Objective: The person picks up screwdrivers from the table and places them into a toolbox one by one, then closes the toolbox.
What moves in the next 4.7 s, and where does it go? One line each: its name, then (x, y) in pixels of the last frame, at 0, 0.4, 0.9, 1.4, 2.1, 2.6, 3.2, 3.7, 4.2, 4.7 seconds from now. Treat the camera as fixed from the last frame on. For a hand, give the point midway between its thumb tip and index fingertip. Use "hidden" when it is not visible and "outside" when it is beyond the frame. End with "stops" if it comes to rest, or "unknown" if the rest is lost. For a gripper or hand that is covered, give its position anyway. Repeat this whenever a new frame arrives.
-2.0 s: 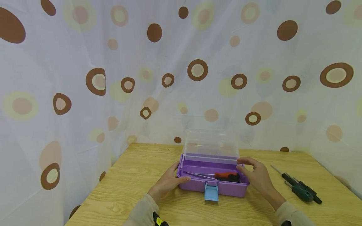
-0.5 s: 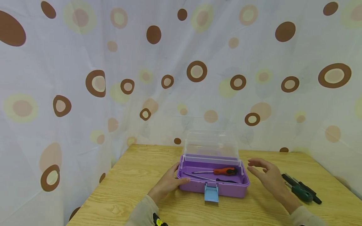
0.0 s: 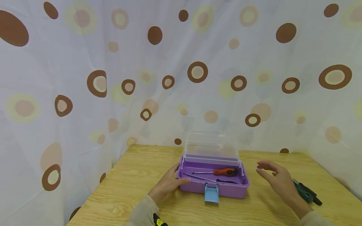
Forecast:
stubby green screwdriver: (305, 195) (305, 195) (305, 195) (305, 195) (300, 190) (300, 192) (299, 188) (296, 182) (282, 174) (259, 166)
right hand: (257, 163) (265, 166) (277, 171) (286, 174) (294, 184) (296, 192) (296, 187) (293, 178) (281, 171) (259, 163)

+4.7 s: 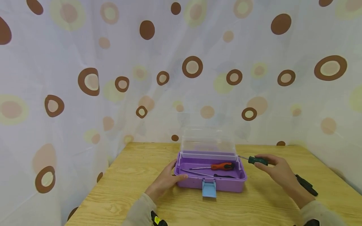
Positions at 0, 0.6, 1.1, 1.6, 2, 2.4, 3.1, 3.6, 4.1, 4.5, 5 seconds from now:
stubby green screwdriver: (256, 161) (246, 160) (238, 159) (231, 159) (227, 160) (226, 165) (228, 176) stops
right hand: (256, 157) (247, 156) (238, 156) (231, 156) (227, 156) (225, 160) (229, 157) (232, 155) (233, 153) (243, 154) (251, 155)

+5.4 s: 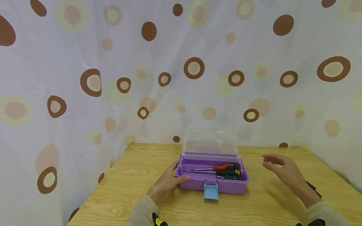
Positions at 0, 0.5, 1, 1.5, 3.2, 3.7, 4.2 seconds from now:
right hand: (263, 157) (270, 158) (276, 159) (281, 162) (291, 172) stops

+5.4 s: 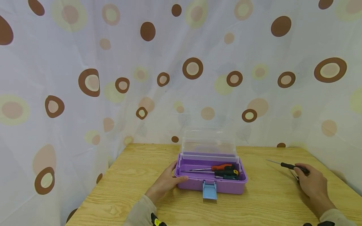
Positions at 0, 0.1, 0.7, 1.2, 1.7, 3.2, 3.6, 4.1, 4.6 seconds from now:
black-handled screwdriver: (287, 166) (287, 166) (285, 162) (282, 160) (275, 158) (254, 152) (245, 151) (239, 150) (230, 150)
right hand: (295, 162) (295, 162) (294, 160) (289, 158) (282, 156) (262, 149) (254, 147) (248, 147) (239, 145)

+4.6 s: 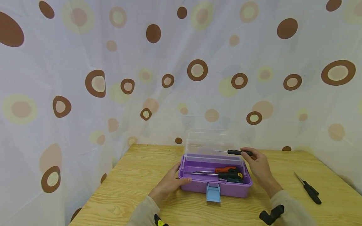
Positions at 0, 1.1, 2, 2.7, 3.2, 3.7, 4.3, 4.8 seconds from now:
black-handled screwdriver: (234, 152) (219, 153) stops
right hand: (243, 148) (237, 144) (248, 147) (257, 150) (261, 150) (267, 152) (278, 157) (289, 161)

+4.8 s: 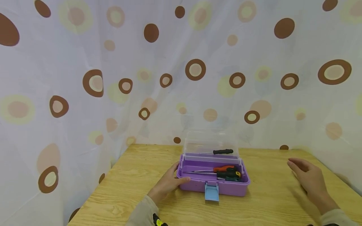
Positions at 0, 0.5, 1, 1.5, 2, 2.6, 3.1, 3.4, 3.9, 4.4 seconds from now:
thin black-handled screwdriver: (304, 187) (304, 187) (304, 187) (304, 185) (304, 185) (305, 176) (304, 173) (301, 172) (297, 170) (292, 168)
right hand: (286, 160) (300, 162) (303, 174) (306, 187) (307, 188) (312, 175) (312, 170) (309, 169) (305, 166) (299, 164)

